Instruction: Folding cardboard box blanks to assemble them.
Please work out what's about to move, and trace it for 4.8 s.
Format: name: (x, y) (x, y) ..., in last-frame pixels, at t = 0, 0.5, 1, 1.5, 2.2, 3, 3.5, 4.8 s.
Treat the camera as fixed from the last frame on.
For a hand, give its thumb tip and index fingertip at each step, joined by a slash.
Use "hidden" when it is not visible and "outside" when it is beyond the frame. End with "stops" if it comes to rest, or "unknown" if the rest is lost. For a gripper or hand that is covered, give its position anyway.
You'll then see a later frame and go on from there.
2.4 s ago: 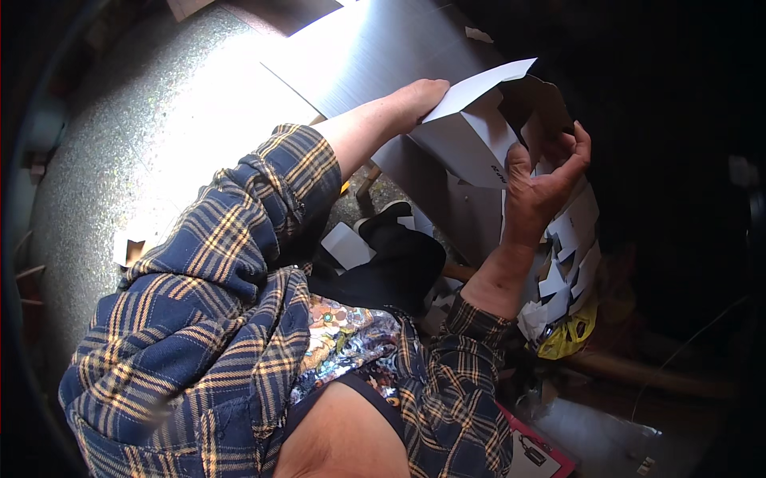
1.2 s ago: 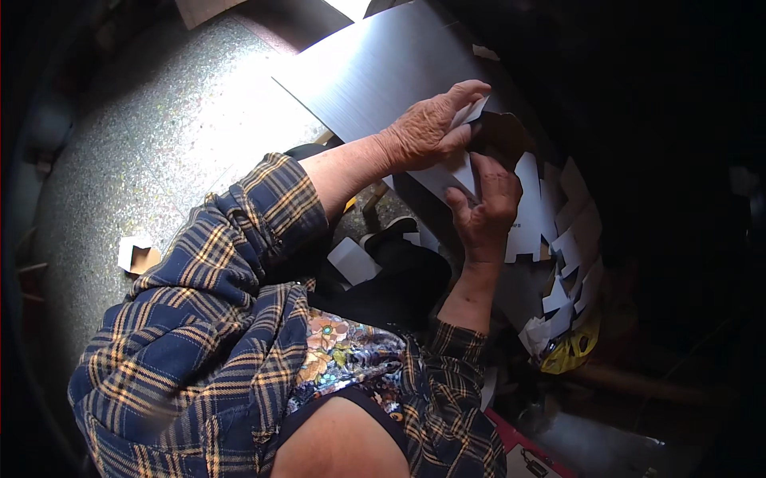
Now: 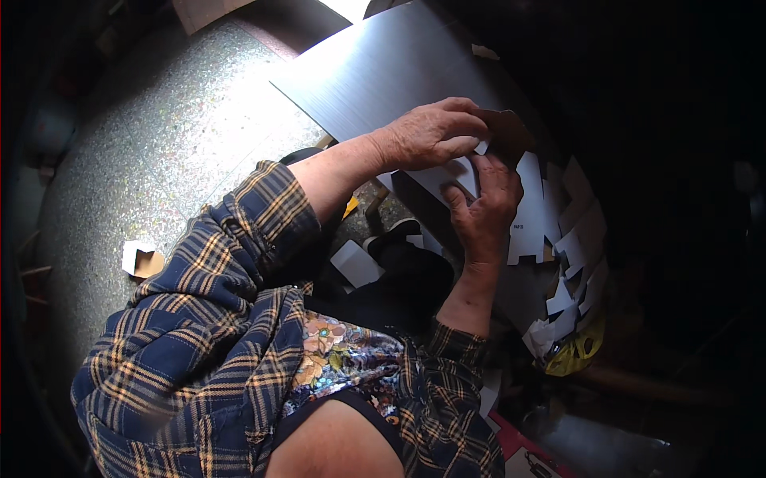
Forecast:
left hand: (475, 150)/(486, 130) (469, 194)/(482, 140) (473, 191)/(481, 137) stops
right hand: (447, 189)/(472, 156) (460, 183)/(480, 163) (529, 165)/(545, 137) (502, 161)/(518, 137) (503, 170)/(519, 149) (490, 160)/(506, 144) (489, 159)/(506, 144) (488, 154)/(500, 132)

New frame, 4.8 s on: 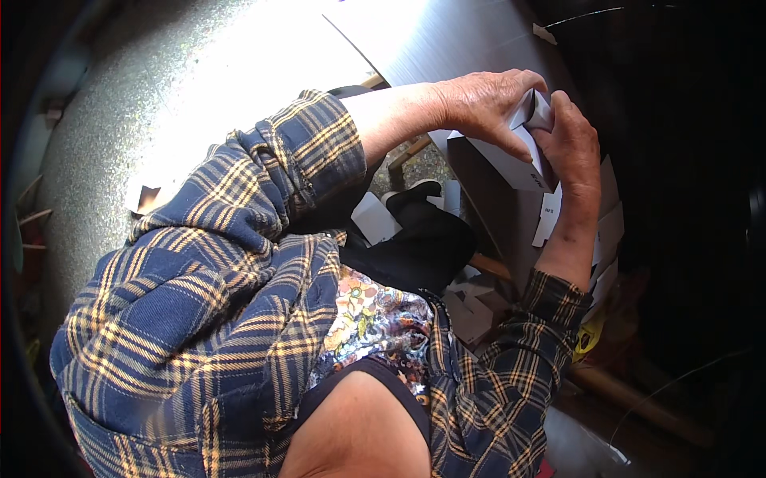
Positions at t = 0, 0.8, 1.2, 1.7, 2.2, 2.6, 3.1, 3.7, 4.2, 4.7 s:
white cardboard box: (522, 141) (523, 147) (526, 146) (527, 145) (517, 139) (536, 143) (548, 144) (555, 126) (527, 111) (515, 43)
left hand: (524, 157)/(541, 88) (521, 164)/(546, 93) (521, 167)/(546, 103) (517, 156)/(549, 102) (514, 157)/(540, 112) (516, 153)/(550, 110) (550, 123)/(550, 70) (549, 121)/(526, 114) (529, 71)/(529, 92) (501, 32)/(505, 38)
right hand: (537, 128)/(553, 108) (540, 133)/(563, 124) (548, 133)/(567, 126) (562, 143)/(561, 142) (549, 142)/(549, 140) (539, 167)/(574, 143) (581, 168)/(584, 140) (588, 172)/(573, 139) (544, 155)/(531, 132) (507, 127)/(513, 119)

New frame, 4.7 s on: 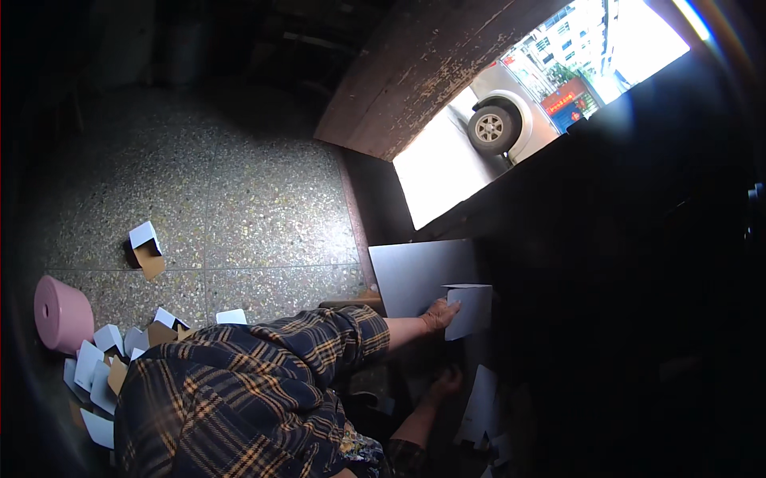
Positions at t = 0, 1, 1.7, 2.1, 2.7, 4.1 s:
white cardboard box blank marked PAP 20: (479, 406) (479, 406) (479, 406) (490, 401) (503, 368) (481, 357)
left hand: (462, 302)/(464, 305) (449, 369)/(454, 365) (432, 368)/(441, 361) (437, 366)/(443, 357) (481, 370)/(484, 342) (472, 337)/(478, 333)
right hand: (446, 367)/(452, 362) (449, 362)/(450, 357) (457, 434)/(475, 444) (454, 420)/(474, 424) (443, 373)/(441, 369) (453, 373)/(488, 371)

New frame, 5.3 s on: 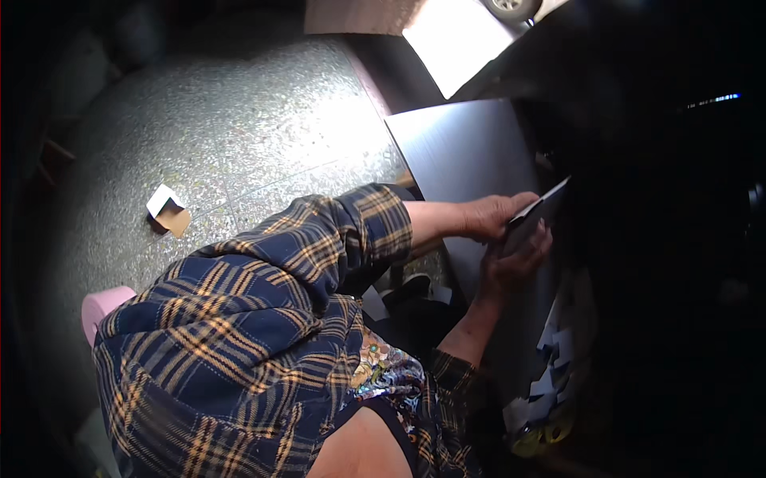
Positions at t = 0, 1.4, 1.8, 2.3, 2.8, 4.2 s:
white cardboard box blank marked PAP 20: (530, 217) (496, 204) (460, 185) (464, 125) (543, 204) (415, 223)
left hand: (521, 244)/(539, 205) (328, 257)/(348, 228) (325, 256)/(339, 239) (367, 268)/(375, 253) (378, 223)/(378, 219) (385, 251)/(390, 245)
right hand: (509, 237)/(546, 226) (533, 258)/(519, 239) (499, 224)/(490, 209) (535, 148)/(502, 133) (568, 260)/(537, 229) (475, 260)/(445, 238)

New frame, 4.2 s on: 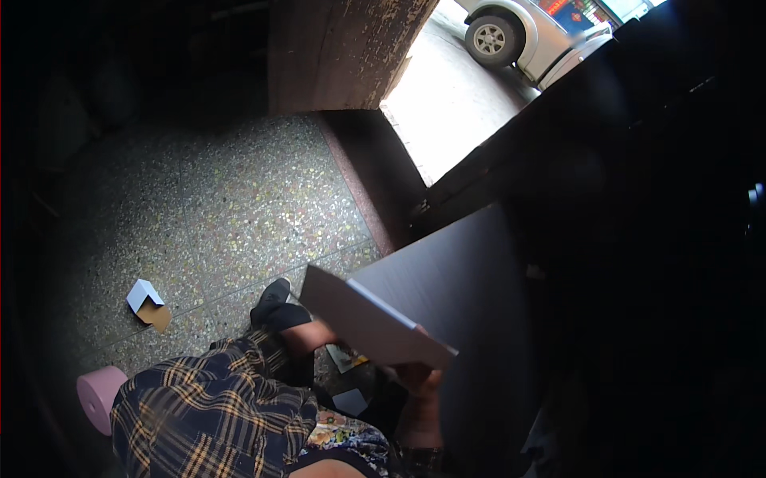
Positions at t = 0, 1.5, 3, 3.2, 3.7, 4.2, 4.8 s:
white cardboard box blank marked PAP 20: (373, 323) (424, 334) (406, 330) (405, 333) (399, 331) (417, 337) (424, 322)
left hand: (356, 328)/(361, 322) (398, 285)/(403, 273) (381, 295)/(397, 288) (386, 285)/(400, 293) (390, 281)/(398, 300) (436, 335)/(441, 309) (453, 280)/(459, 270)
right hand: (425, 350)/(400, 332) (458, 337)/(454, 333) (452, 330)/(452, 313) (456, 331)/(472, 300) (451, 345)/(464, 331) (460, 341)/(471, 340) (464, 344)/(476, 344)

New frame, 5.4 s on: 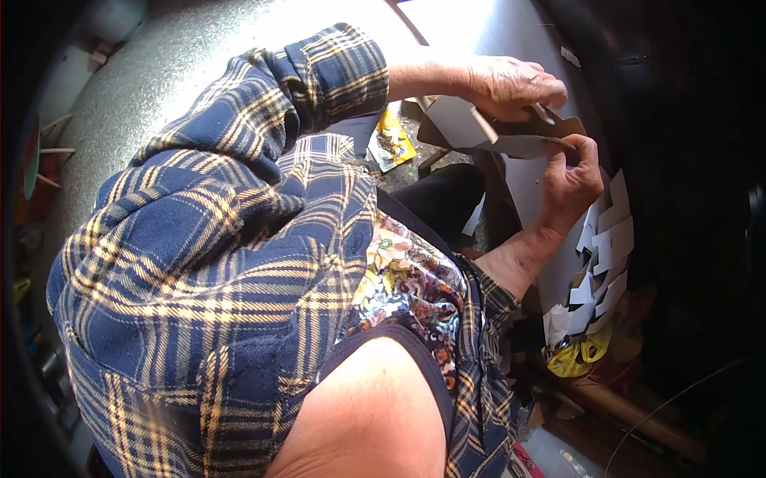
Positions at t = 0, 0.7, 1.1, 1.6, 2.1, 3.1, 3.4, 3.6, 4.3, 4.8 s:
white cardboard box blank marked PAP 20: (497, 125) (493, 128) (497, 133) (506, 158) (507, 161) (546, 161) (594, 145) (607, 142) (577, 165) (579, 175)
left hand: (530, 112)/(551, 107) (511, 131)/(542, 130) (517, 133)/(530, 111) (499, 139)/(497, 131) (473, 112)/(482, 131) (544, 108)/(539, 120) (600, 78)/(594, 84) (595, 71)/(599, 79) (588, 92)/(587, 108) (587, 103)/(584, 122)
right hand: (550, 140)/(565, 145) (552, 145)/(567, 150) (550, 150)/(565, 149) (565, 179)/(568, 165) (580, 191)/(584, 174) (621, 194)/(624, 181) (641, 200)/(644, 187) (642, 215)/(647, 201) (573, 181)/(582, 187) (573, 196)/(573, 199)

